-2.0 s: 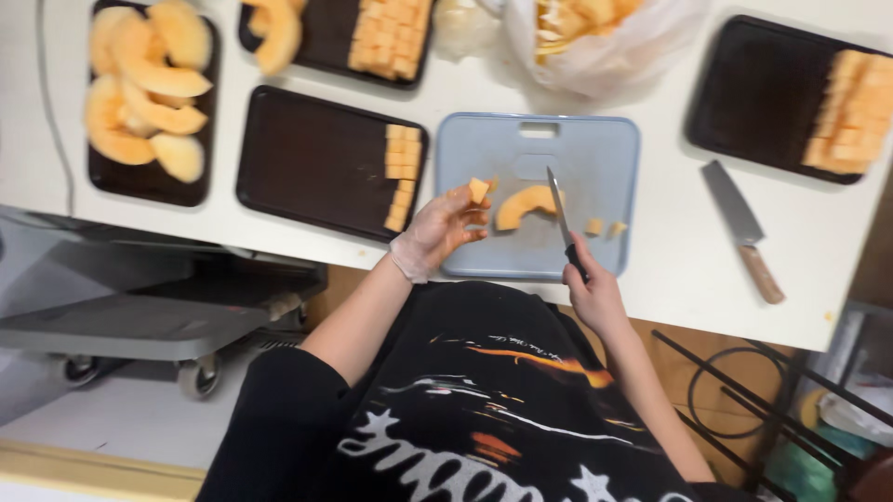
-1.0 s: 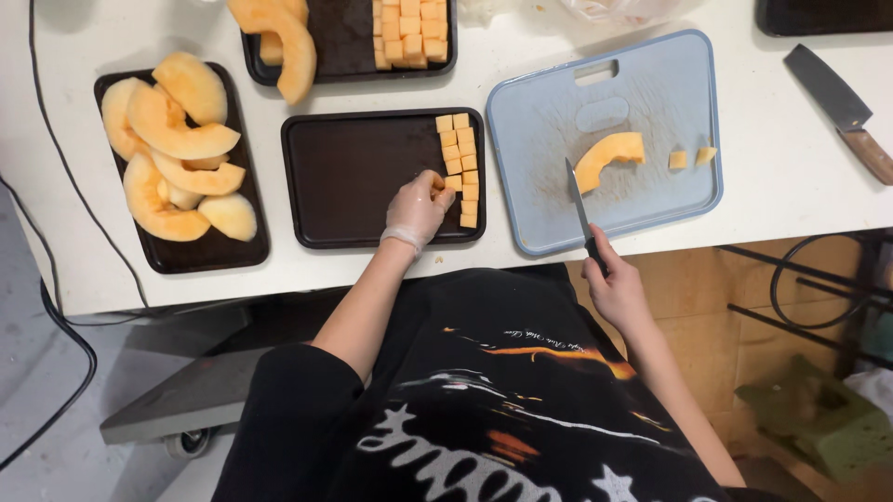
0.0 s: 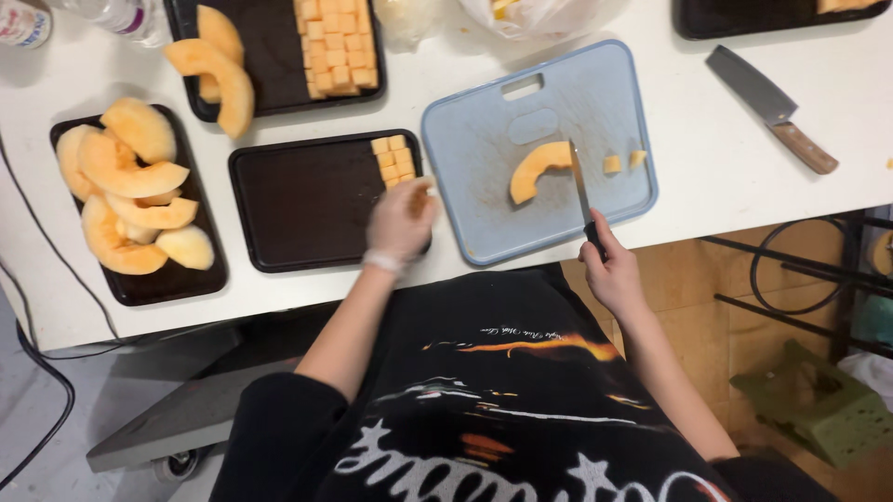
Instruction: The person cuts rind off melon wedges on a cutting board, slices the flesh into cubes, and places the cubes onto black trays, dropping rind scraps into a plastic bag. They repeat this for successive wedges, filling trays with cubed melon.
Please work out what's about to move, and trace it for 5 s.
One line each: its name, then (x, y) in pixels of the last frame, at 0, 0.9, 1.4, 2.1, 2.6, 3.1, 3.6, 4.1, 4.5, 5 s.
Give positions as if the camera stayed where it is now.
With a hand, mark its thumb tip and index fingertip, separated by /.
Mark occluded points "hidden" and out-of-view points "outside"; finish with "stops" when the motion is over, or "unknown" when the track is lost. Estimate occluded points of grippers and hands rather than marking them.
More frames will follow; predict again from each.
small black-handled knife: (586, 206) (608, 196) (546, 243) (520, 253) (519, 251) (519, 255) (519, 253) (519, 252) (517, 246) (524, 276)
peeled melon wedge: (537, 162) (541, 170) (536, 206) (519, 220) (520, 220) (521, 222) (522, 219) (524, 219) (524, 217) (523, 205)
left hand: (432, 198)/(428, 184) (560, 197)/(520, 160) (528, 248)/(512, 212) (504, 256)/(496, 224) (501, 256)/(495, 223) (499, 256)/(497, 223) (500, 255)/(497, 221) (503, 254)/(499, 221) (504, 253)/(499, 218) (485, 227)/(477, 195)
right hand: (586, 246)/(591, 212) (620, 232)/(616, 198) (557, 280)/(554, 246) (523, 296)/(527, 261) (522, 295)/(527, 261) (519, 297)/(526, 263) (518, 294)/(525, 261) (520, 293)/(527, 259) (518, 286)/(525, 254) (541, 324)/(538, 288)

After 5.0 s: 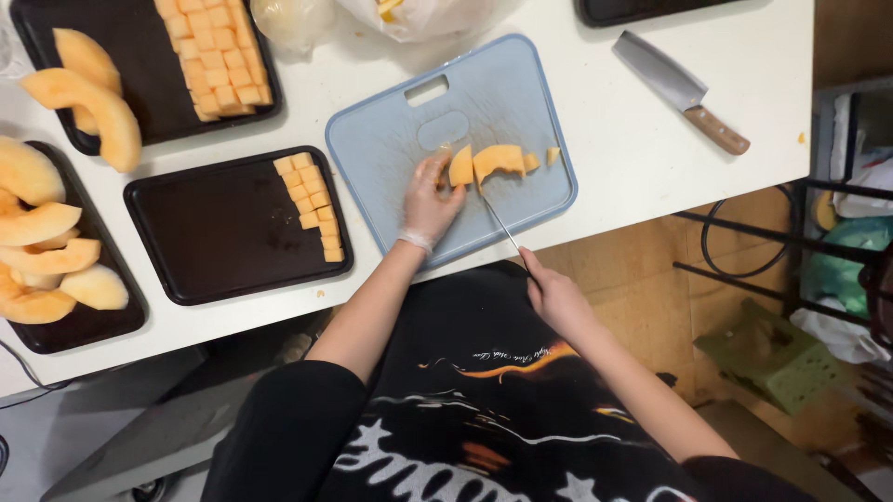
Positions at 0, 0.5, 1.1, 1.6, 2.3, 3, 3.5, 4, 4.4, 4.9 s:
small black-handled knife: (508, 234) (557, 214) (581, 202) (537, 182) (496, 191) (492, 191) (550, 243) (592, 196) (601, 151) (608, 138)
peeled melon wedge: (498, 159) (498, 159) (469, 152) (480, 157) (473, 165) (471, 167) (468, 151) stops
pointed melon end piece: (460, 166) (465, 162) hidden hidden (469, 212) stops
curved melon trimming: hidden hidden hidden hidden hidden (490, 171) (491, 164) (509, 147) (472, 22) hidden
left hand: (461, 185)/(450, 150) (473, 182)/(459, 137) (463, 164)/(446, 138) (482, 182)/(454, 131) (476, 190)/(457, 144) (486, 201)/(459, 138) (497, 189)/(477, 119) (503, 153)/(502, 148) (468, 49)/(470, 40) outside
right hand: (529, 282)/(523, 245) (580, 256)/(568, 219) (599, 240)/(590, 202) (544, 222)/(546, 180) (500, 230)/(501, 191) (498, 223)/(497, 186) (571, 280)/(563, 245) (606, 230)/(599, 192) (613, 190)/(607, 151) (616, 176)/(612, 138)

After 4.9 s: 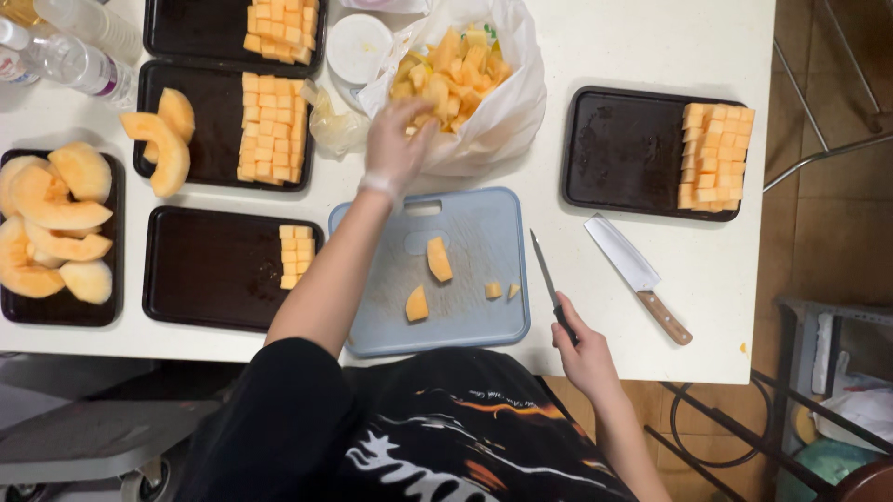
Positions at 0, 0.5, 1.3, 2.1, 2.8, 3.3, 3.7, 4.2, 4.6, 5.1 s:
small black-handled knife: (553, 290) (543, 338) (528, 325) (520, 324) (465, 313) (461, 313) (464, 313) (465, 313) (463, 309) (462, 333)
peeled melon wedge: (438, 259) (439, 263) (460, 265) (451, 278) (456, 284) stops
left hand: (434, 122)/(430, 105) (424, 277)/(454, 249) (468, 277)/(455, 251) (457, 309)/(435, 260) (452, 315)/(450, 259) stops
right hand: (552, 325)/(557, 291) (556, 375)/(549, 337) (529, 361)/(533, 327) (519, 360)/(526, 324) (460, 348)/(471, 316) (455, 347)/(466, 318) (458, 347)/(468, 318) (460, 346)/(470, 317) (458, 343)/(469, 315) (457, 369)/(468, 340)

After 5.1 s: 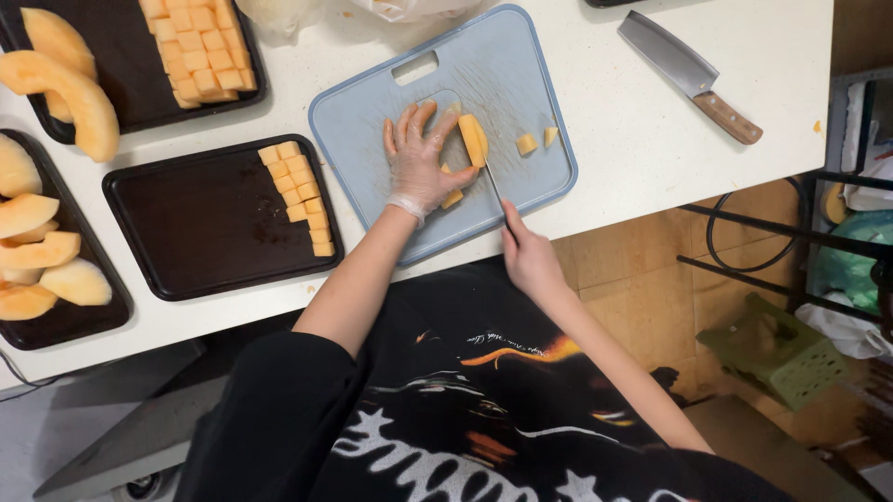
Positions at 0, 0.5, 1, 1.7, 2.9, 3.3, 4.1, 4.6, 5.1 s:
small black-handled knife: (497, 192) (537, 225) (584, 220) (599, 195) (609, 210) (600, 195) (559, 163) (520, 182) (509, 182)
peeled melon wedge: (470, 141) (471, 111) (471, 111) (471, 111) (471, 111) (471, 111) (480, 119) (483, 142) (485, 142)
small squarish melon scrap: (526, 144) (526, 144) (526, 144) (544, 125) (507, 38) hidden hidden hidden hidden
small triangular melon scrap: (550, 135) (550, 135) (550, 135) (562, 129) (522, 27) hidden hidden hidden hidden
thin melon sliver: (481, 139) (507, 168) (529, 162) (544, 158) (500, 46) hidden hidden hidden hidden
left hand: (473, 175)/(456, 118) (488, 176)/(515, 144) (498, 167)/(521, 140) (531, 167)/(545, 137) (524, 45)/(512, 30) outside (470, 134)/(476, 111) (479, 158)/(481, 129) (481, 160)/(476, 132)
right hand: (503, 232)/(505, 197) (551, 265)/(547, 230) (593, 258)/(591, 221) (605, 235)/(607, 201) (608, 246)/(613, 215) (598, 233)/(605, 199) (559, 207)/(564, 171) (520, 219)/(526, 184) (509, 218)/(514, 183)

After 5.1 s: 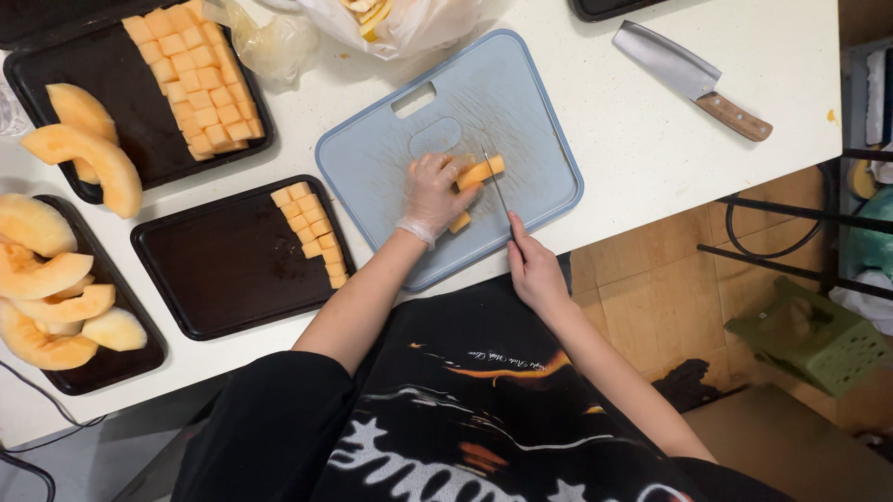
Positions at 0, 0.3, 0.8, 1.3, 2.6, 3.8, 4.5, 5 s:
small black-handled knife: (507, 209) (504, 208) (522, 214) (498, 207) (531, 218) (521, 224) (497, 240) (491, 237)
peeled melon wedge: (480, 172) (480, 172) (472, 165) (470, 167) (443, 160) (321, 265) stops
melon cube: hidden hidden (511, 160) hidden (505, 166) (485, 174) (333, 259) (328, 276)
left hand: (478, 189)/(470, 163) (478, 187)/(470, 164) (467, 181)/(456, 159) (472, 182)/(463, 159) (447, 174)/(435, 151) (366, 244)/(359, 224) (331, 270)/(318, 257) (321, 280)/(317, 275)
right hand: (509, 245)/(511, 210) (510, 244)/(511, 210) (525, 252)/(530, 218) (503, 242)/(504, 208) (539, 248)/(538, 218) (532, 251)/(527, 223) (518, 270)/(505, 243) (512, 266)/(500, 239)

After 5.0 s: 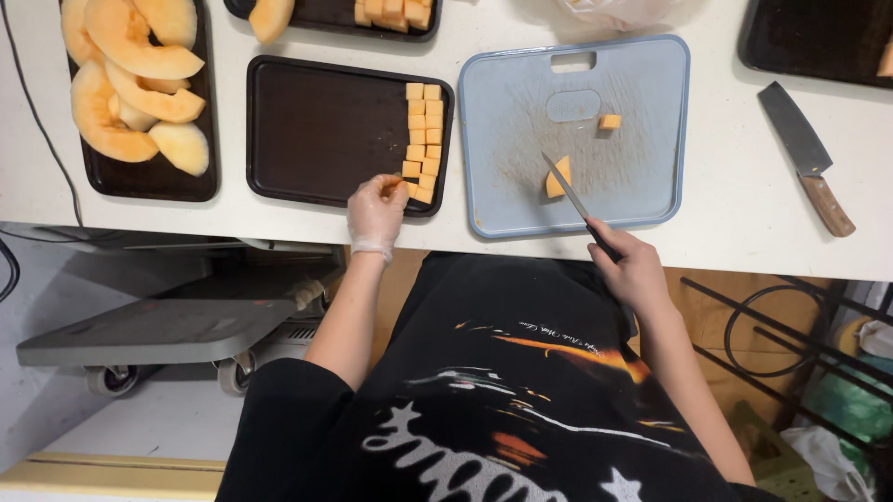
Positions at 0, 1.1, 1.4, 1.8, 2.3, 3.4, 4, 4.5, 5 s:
small black-handled knife: (583, 212) (584, 219) (637, 212) (650, 229) (621, 204) stops
melon cube: (610, 123) (610, 123) (610, 123) (613, 119) (396, 203) (410, 198) (412, 201) hidden hidden
left hand: (403, 185)/(397, 181) (388, 192)/(393, 172) (522, 172)/(531, 149) (621, 121)/(631, 104) (396, 208)/(388, 193) (423, 197)/(419, 177) (428, 207)/(427, 172) (425, 198)/(429, 166) (436, 181)/(436, 149)
right hand: (591, 247)/(591, 217) (592, 254)/(592, 225) (630, 248)/(641, 219) (640, 266)/(655, 240) (620, 240)/(628, 212) stops

